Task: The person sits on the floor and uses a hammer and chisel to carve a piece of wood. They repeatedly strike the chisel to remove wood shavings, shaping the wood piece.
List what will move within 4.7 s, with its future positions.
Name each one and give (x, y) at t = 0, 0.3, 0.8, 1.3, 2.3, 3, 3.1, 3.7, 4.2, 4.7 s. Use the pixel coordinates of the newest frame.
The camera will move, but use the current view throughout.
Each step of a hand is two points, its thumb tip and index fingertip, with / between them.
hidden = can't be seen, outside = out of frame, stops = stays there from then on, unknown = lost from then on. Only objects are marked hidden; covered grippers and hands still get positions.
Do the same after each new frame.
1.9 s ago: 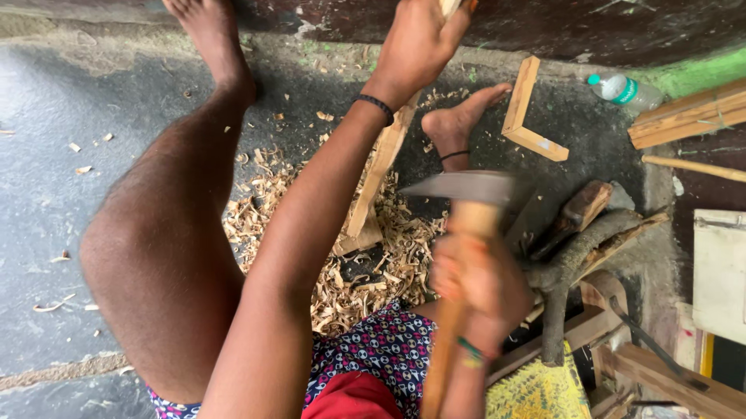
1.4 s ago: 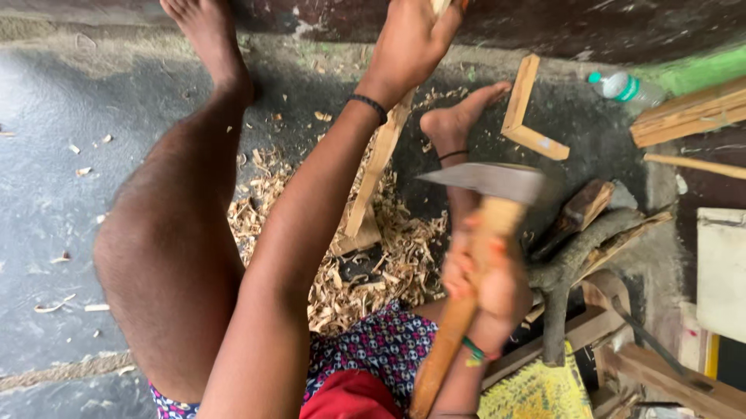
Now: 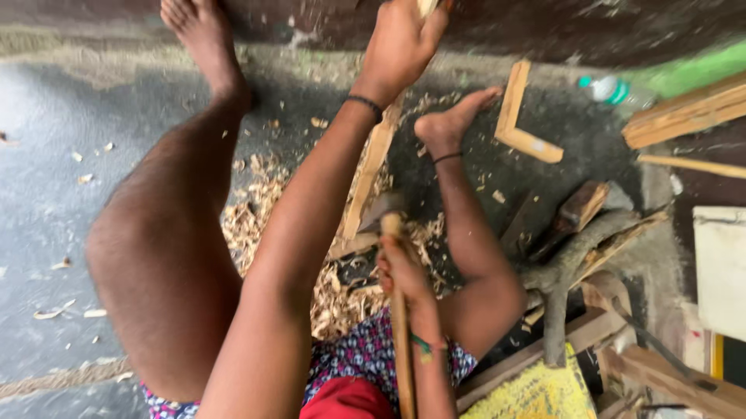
adze with wooden handle: (396, 279) (522, 260) (392, 291) (444, 265) (391, 281) (393, 281) (393, 277) (398, 278) (397, 282) (399, 288)
long wooden stick: hidden (389, 112) (391, 130) (391, 114) (390, 112) (388, 111) (387, 114) (389, 124) stops
right hand: (394, 240)/(385, 247) (542, 253)/(501, 228) (389, 248)/(378, 254) (447, 240)/(424, 229) (373, 247)/(376, 248) (380, 229)/(378, 233) (377, 229)/(378, 234) (383, 238)/(382, 234) (381, 240)/(382, 238) (385, 249)/(384, 245)

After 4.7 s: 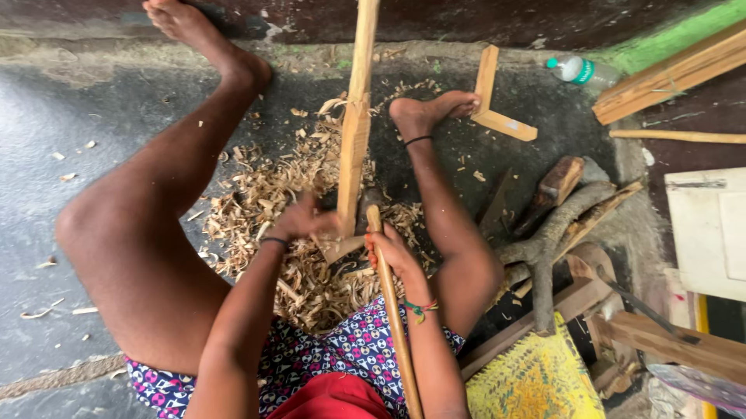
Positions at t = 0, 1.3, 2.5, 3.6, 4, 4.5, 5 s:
adze with wooden handle: (385, 274) (373, 285) (433, 276) (358, 282) (417, 255) (358, 299) (417, 263)
long wooden stick: (357, 116) (345, 122) (345, 139) (347, 124) (345, 132) (350, 119) (341, 129)
left hand: (340, 220)/(322, 185) (371, 66)/(366, 68) (370, 77)/(362, 86) (368, 77)/(366, 78) (369, 75)/(363, 79) (373, 72)/(367, 75) (362, 71)/(359, 76)
right hand: (368, 237)/(367, 233) (359, 247)/(358, 243) (431, 257)/(414, 241) (346, 236)/(342, 247) (424, 227)/(407, 223) (345, 261)/(342, 267) (415, 237)/(400, 237)

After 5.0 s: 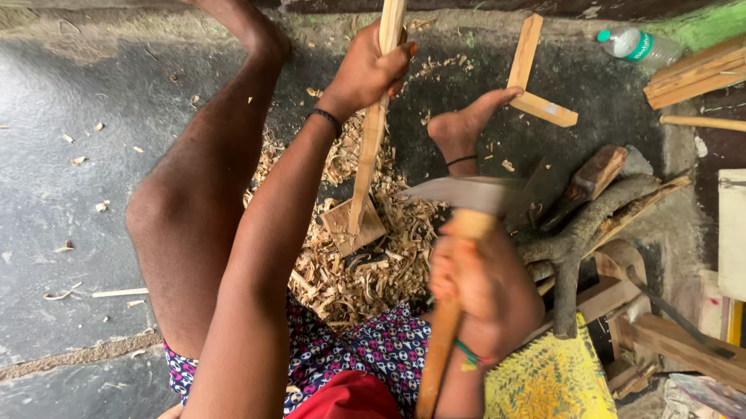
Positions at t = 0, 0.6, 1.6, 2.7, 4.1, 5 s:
adze with wooden handle: (457, 270) (466, 269) (430, 276) (412, 276) (386, 291) (408, 282)
long wooden stick: (377, 111) (377, 108) (376, 112) (384, 108) (387, 113) (392, 102)
left hand: (410, 49)/(405, 54) (410, 50)/(407, 50) (414, 51)/(403, 55) (422, 44)/(412, 50) (422, 45)/(417, 49) (425, 63)/(413, 40)
right hand: (457, 243)/(438, 238) (471, 244)/(452, 234) (425, 238)/(413, 239) (407, 236)/(400, 238) (367, 249)/(371, 257) (393, 245)/(391, 242)

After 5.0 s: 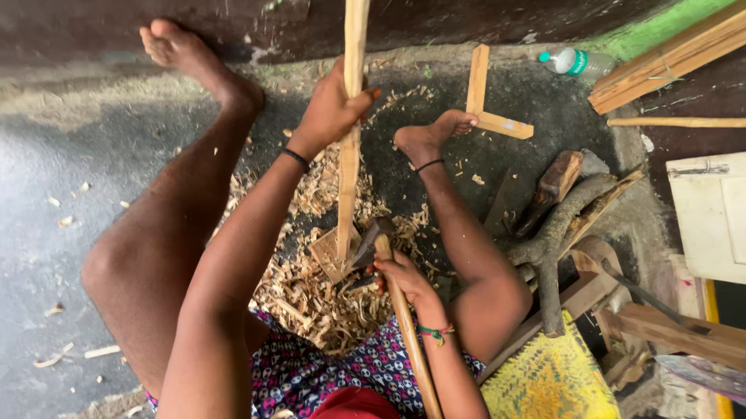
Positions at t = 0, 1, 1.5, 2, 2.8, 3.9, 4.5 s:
adze with wooden handle: (397, 297) (376, 301) (393, 298) (508, 226) (513, 198) (452, 257) (445, 187)
long wooden stick: (351, 128) (336, 97) (357, 102) (345, 105) (346, 105) (304, 81) (321, 69)
left hand: (374, 90)/(361, 72) (359, 28)/(345, 27) (392, 32)/(379, 44) (374, 38)/(365, 43) (377, 42)/(368, 42) (327, 3)/(321, 0) (347, 29)/(339, 33)
right hand: (378, 263)/(376, 260) (355, 282)/(352, 262) (375, 264)/(373, 260) (505, 188)/(485, 154) (515, 166)/(494, 134) (448, 213)/(439, 192) (434, 149)/(420, 130)

